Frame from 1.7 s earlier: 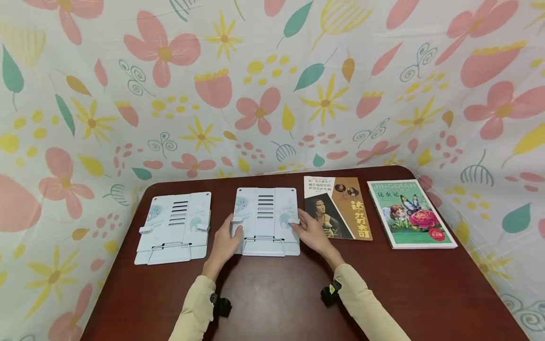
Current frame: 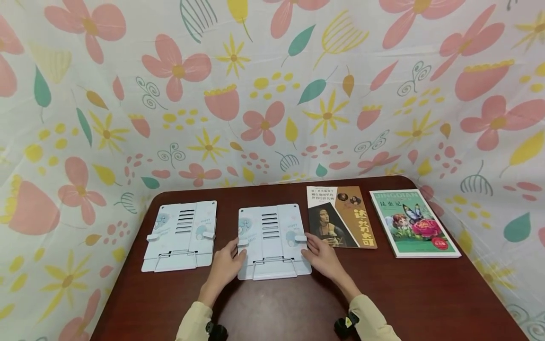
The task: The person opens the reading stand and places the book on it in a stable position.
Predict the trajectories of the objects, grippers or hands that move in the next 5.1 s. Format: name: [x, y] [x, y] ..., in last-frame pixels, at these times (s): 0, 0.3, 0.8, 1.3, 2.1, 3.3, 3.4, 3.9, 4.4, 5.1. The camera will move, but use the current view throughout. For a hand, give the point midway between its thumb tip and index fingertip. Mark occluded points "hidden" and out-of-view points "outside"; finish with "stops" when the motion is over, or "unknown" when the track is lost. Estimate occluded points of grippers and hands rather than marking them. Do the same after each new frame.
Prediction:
pale blue folding reading stand: [272, 240] [274, 244] [277, 249] stops
left hand: [251, 244] [252, 248] [254, 253] [249, 240] [254, 220] stops
right hand: [312, 241] [315, 245] [319, 250] [323, 252] [310, 283] [312, 285] [312, 285] [311, 285] [311, 286] [321, 242]

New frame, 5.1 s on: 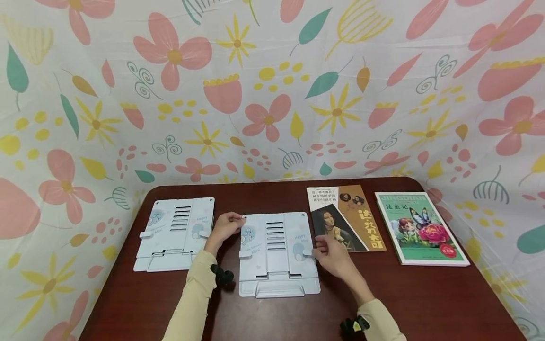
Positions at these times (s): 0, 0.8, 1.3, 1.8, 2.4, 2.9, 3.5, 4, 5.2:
pale blue folding reading stand: [277, 253] [277, 248] [279, 251] [280, 263] [281, 272] [280, 274] [279, 274] [278, 272] [275, 263]
left hand: [252, 219] [251, 212] [244, 225] [239, 251] [239, 282] [239, 286] [240, 284] [236, 277] [234, 251]
right hand: [323, 246] [322, 227] [330, 222] [339, 246] [345, 276] [344, 282] [337, 281] [335, 285] [323, 291]

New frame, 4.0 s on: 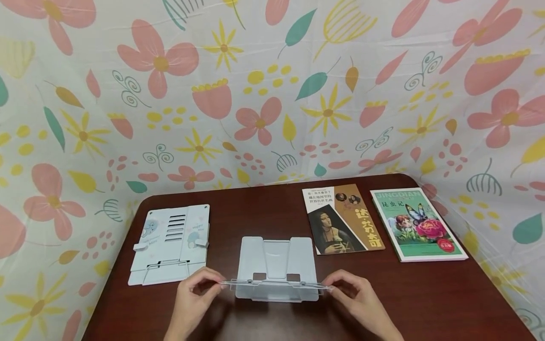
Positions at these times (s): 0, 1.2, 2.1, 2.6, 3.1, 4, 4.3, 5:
pale blue folding reading stand: [276, 277] [273, 267] [272, 262] [266, 259] [263, 253] [261, 252] stops
left hand: [233, 284] [231, 258] [232, 237] [233, 231] [250, 243] [245, 238] stops
right hand: [335, 287] [323, 293] [309, 294] [292, 294] [277, 292] [309, 282] [306, 278] [306, 263]

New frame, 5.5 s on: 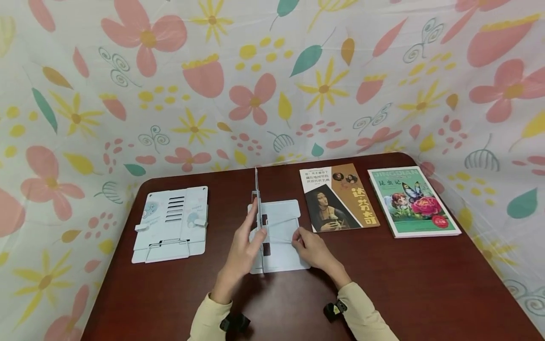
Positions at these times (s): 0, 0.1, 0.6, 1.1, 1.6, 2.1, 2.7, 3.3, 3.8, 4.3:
pale blue folding reading stand: [267, 229] [269, 227] [274, 222] [278, 221] [278, 221] [276, 229] [274, 228] [268, 228] [262, 228] [259, 227]
left hand: [270, 213] [276, 213] [291, 215] [299, 217] [301, 217] [279, 179] [283, 179] [272, 181] [261, 182] [251, 186]
right hand: [302, 242] [302, 242] [303, 243] [304, 243] [305, 243] [290, 265] [286, 264] [287, 261] [288, 257] [292, 254]

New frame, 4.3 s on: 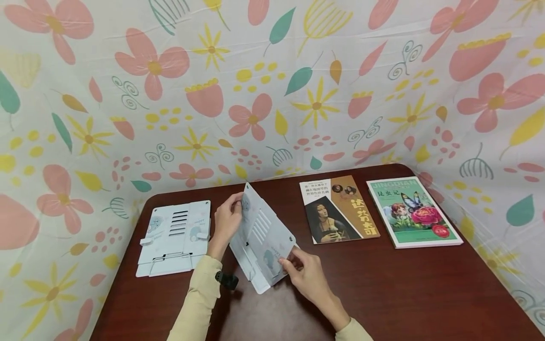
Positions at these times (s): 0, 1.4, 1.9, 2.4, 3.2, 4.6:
pale blue folding reading stand: [259, 237] [260, 229] [261, 223] stops
brown and white art book with portrait cover: [338, 208] [338, 208] [338, 208] [338, 208] [338, 219] [308, 178]
left hand: [251, 197] [233, 209] [233, 211] [317, 240] [317, 221] [273, 186]
right hand: [290, 263] [305, 225] [304, 211] [359, 224] [374, 248] [332, 205]

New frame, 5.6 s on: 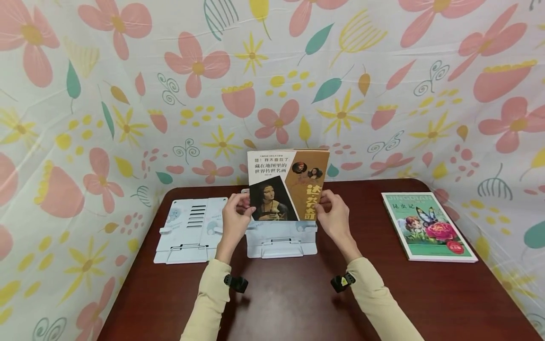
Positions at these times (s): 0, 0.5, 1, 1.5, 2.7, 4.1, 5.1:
pale blue folding reading stand: [280, 225] [280, 225] [280, 225] [280, 224] [287, 219] [332, 200] [342, 191]
brown and white art book with portrait cover: [287, 186] [282, 203] [279, 210] [281, 214] [290, 210] [336, 193] [344, 185]
left hand: [262, 202] [260, 217] [260, 225] [256, 229] [268, 236] [310, 215] [311, 215]
right hand: [326, 202] [322, 216] [321, 220] [325, 228] [331, 236] [374, 223] [369, 224]

